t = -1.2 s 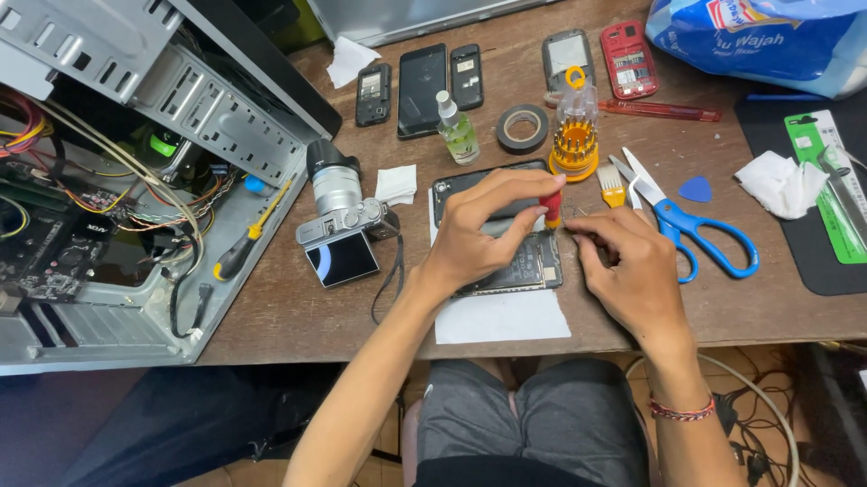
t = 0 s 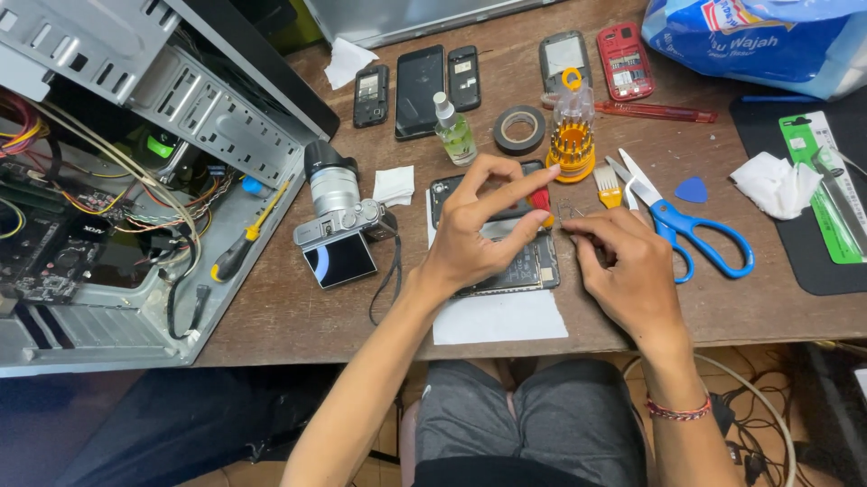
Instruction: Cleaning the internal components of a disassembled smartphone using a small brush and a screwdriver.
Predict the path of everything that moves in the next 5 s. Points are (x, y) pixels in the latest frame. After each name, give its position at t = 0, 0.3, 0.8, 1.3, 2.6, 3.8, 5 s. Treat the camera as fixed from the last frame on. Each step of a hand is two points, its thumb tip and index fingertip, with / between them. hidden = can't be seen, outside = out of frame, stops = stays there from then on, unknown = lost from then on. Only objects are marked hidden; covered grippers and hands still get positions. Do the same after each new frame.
red and yellow screwdriver: (542, 204) (545, 208) (543, 205) (548, 207) (548, 207) (533, 207) (497, 196)
left hand: (547, 208)/(549, 171) (549, 205)/(557, 172) (558, 203)/(557, 177) (553, 198)/(551, 182) (544, 197)/(568, 173) (546, 208)/(534, 180) (502, 196)/(480, 176)
right hand: (581, 233)/(564, 229) (582, 234)/(565, 229) (581, 234)/(564, 229) (581, 233)/(564, 228) (575, 236)/(562, 230) (556, 235)/(559, 235) (552, 235)/(560, 235)

